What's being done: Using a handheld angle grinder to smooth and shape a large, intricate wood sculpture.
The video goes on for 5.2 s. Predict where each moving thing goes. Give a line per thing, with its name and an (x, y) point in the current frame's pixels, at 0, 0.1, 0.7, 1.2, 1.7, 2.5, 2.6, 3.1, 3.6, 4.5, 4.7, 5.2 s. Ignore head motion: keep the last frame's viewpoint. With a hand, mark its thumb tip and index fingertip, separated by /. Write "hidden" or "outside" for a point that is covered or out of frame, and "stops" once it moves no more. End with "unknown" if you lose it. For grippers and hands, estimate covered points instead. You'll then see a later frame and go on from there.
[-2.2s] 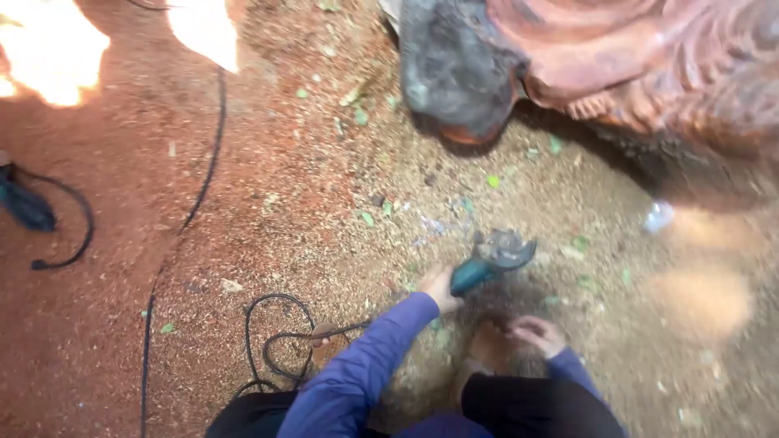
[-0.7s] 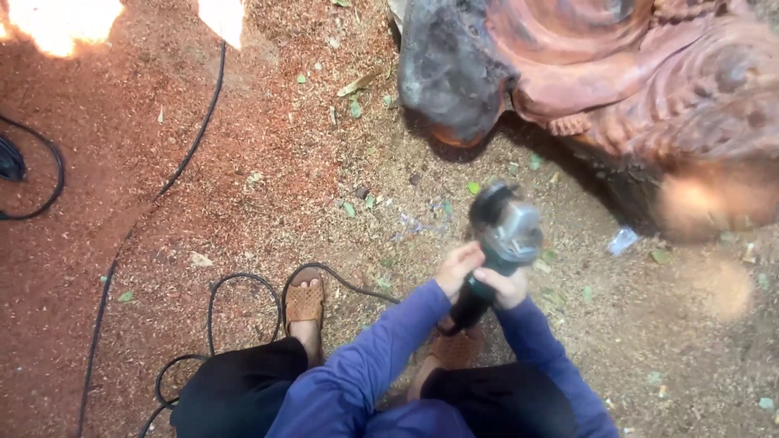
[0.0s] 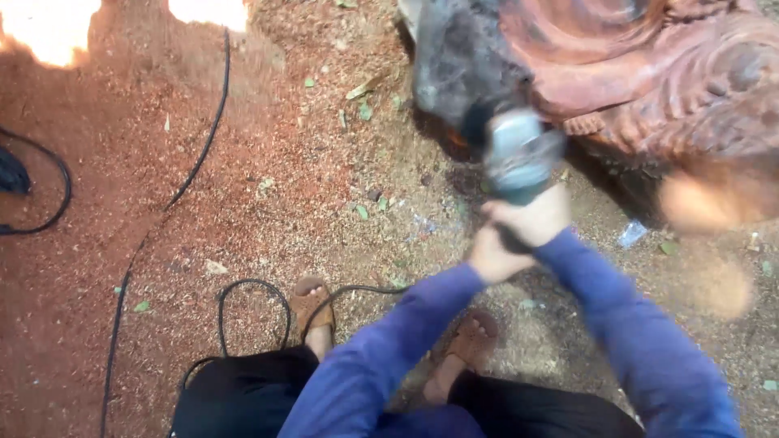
green and silver angle grinder: (520, 180) (559, 150) (429, 225) (428, 199) (439, 190) (456, 185) (453, 184) (471, 186) (467, 186) (467, 185) (484, 183) (484, 196)
left hand: (549, 259)/(526, 222) (576, 244)/(556, 207) (444, 279)/(434, 260) (445, 257)/(433, 234) (451, 251)/(440, 229) (463, 247)/(452, 227) (465, 245)/(452, 226) (476, 251)/(463, 233) (479, 250)/(466, 230) (483, 243)/(467, 226) (482, 248)/(468, 226) (482, 254)/(466, 232)
right hand: (485, 218)/(506, 188) (519, 189)/(552, 138) (417, 240)/(441, 221) (407, 217)/(421, 201) (419, 206)/(430, 196) (435, 201)/(447, 192) (434, 203)/(444, 192) (443, 198)/(457, 194) (438, 205)/(451, 190) (444, 205)/(454, 196) (455, 199)/(466, 190) (456, 210)/(466, 201)

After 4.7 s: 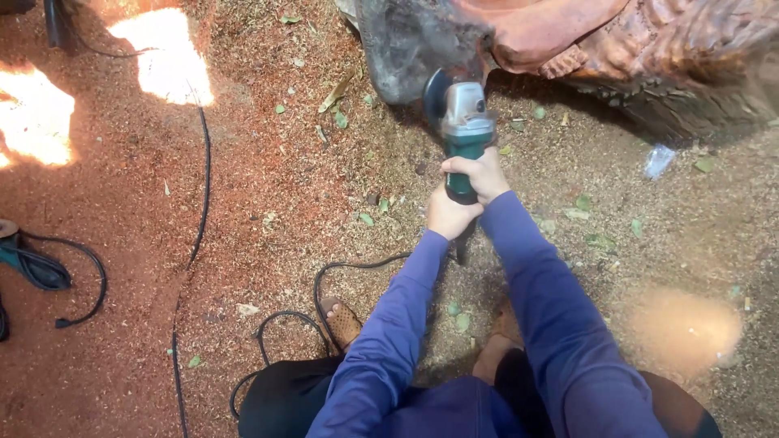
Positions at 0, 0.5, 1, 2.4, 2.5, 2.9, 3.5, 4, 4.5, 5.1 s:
green and silver angle grinder: (466, 139) (470, 152) (429, 158) (398, 106) (408, 102) (399, 115) (375, 129) (380, 141) (384, 152) (390, 154)
left hand: (484, 208)/(465, 188) (485, 214)/(464, 195) (454, 216)/(439, 201) (423, 181)/(410, 164) (425, 181)/(412, 160) (419, 190)/(405, 172) (407, 194)/(394, 176) (408, 205)/(393, 186) (412, 214)/(396, 194) (414, 215)/(401, 194)
right hand: (435, 166)/(445, 152) (440, 177)/(450, 163) (405, 185)/(417, 163) (369, 137)/(383, 125) (376, 130)/(391, 122) (370, 144)/(382, 134) (354, 160)/(363, 144) (361, 170)/(369, 158) (357, 179)/(368, 166) (364, 179)/(375, 166)

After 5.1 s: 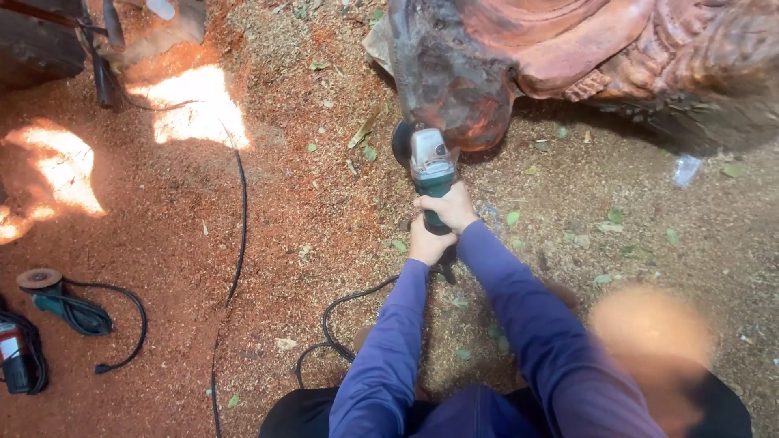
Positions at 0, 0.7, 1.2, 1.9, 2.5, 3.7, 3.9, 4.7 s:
green and silver angle grinder: (433, 179) (434, 171) (438, 170) (441, 170) (459, 172) (430, 170) (429, 174) (437, 172)
right hand: (413, 203)/(422, 190) (415, 197)/(425, 184) (419, 196)/(428, 185) (421, 198)/(432, 187) (429, 192)/(441, 184) (415, 194)/(423, 183) (413, 197)/(421, 185) (418, 193)/(427, 178)

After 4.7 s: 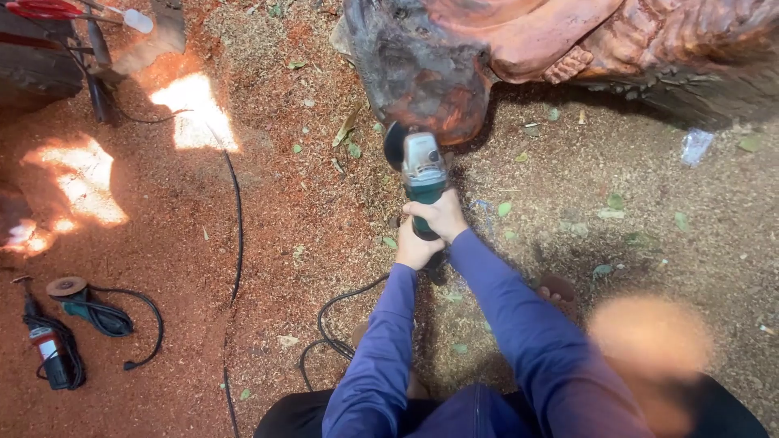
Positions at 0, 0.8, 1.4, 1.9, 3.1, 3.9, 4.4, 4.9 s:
green and silver angle grinder: (425, 184) (458, 183) (440, 162) (437, 155) (439, 154) (422, 174) (400, 139) (398, 127)
left hand: (448, 243)/(432, 222) (472, 245)/(454, 220) (461, 233)/(445, 208) (464, 220)/(446, 200) (463, 218)/(446, 193) (455, 199)/(441, 182) (442, 193)/(432, 176) (433, 199)/(423, 179)
right hand: (402, 209)/(413, 192) (428, 203)/(440, 190) (407, 190)/(422, 174) (405, 183)/(421, 167) (419, 180)/(418, 157) (397, 167)/(404, 161) (384, 155)/(395, 150) (386, 155)/(390, 147)

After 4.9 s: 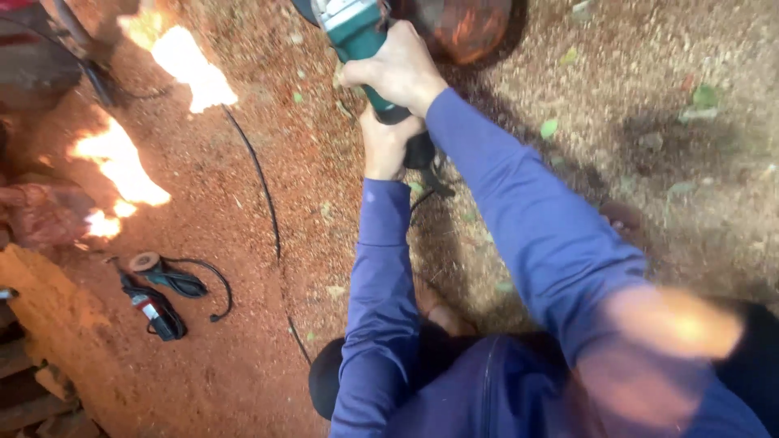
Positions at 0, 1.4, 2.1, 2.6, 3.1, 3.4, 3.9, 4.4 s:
green and silver angle grinder: (359, 34) (358, 36) (363, 47) (364, 51) (366, 88) (362, 90) (361, 111) (369, 115)
left hand: (420, 122)/(407, 98) (420, 124)/(401, 104) (427, 121)/(409, 106) (416, 132)/(398, 112) (394, 162)/(388, 136) (395, 165)/(388, 138) (407, 176)/(395, 154) (413, 183)/(399, 161)
right hand: (347, 77)/(352, 65) (334, 93)/(350, 75) (347, 93)/(357, 74) (335, 90)/(349, 72) (324, 116)/(357, 97) (318, 122)/(345, 96) (330, 145)/(355, 122) (342, 154)/(355, 132)

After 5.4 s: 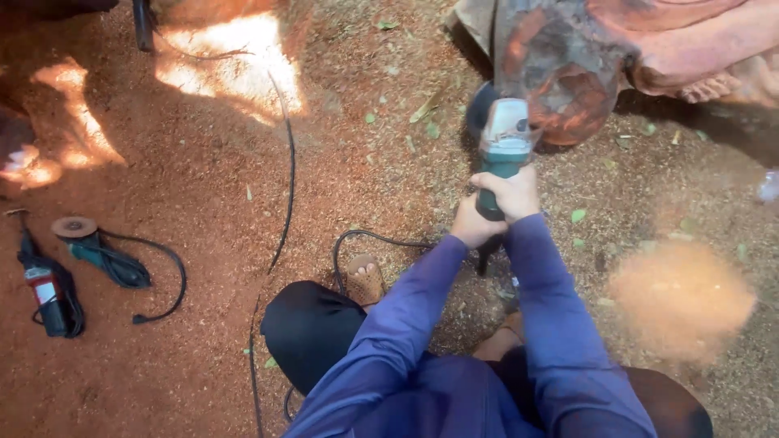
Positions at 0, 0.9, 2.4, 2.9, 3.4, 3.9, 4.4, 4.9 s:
green and silver angle grinder: (503, 156) (511, 134) (528, 136) (502, 143) (539, 143) (528, 145) (494, 166) (499, 151)
left hand: (510, 227)/(499, 206) (514, 211)/(501, 189) (515, 216)/(506, 193) (501, 218)/(491, 197) (526, 223)/(510, 197) (518, 220)/(504, 195) (505, 230)/(495, 211) (507, 226)/(498, 203)
right hand: (470, 178)/(487, 168) (480, 157)/(495, 146) (493, 154)/(507, 148) (470, 166)/(486, 154) (506, 160)/(517, 156) (493, 163)/(509, 153) (468, 189)/(482, 177) (466, 174)/(481, 161)

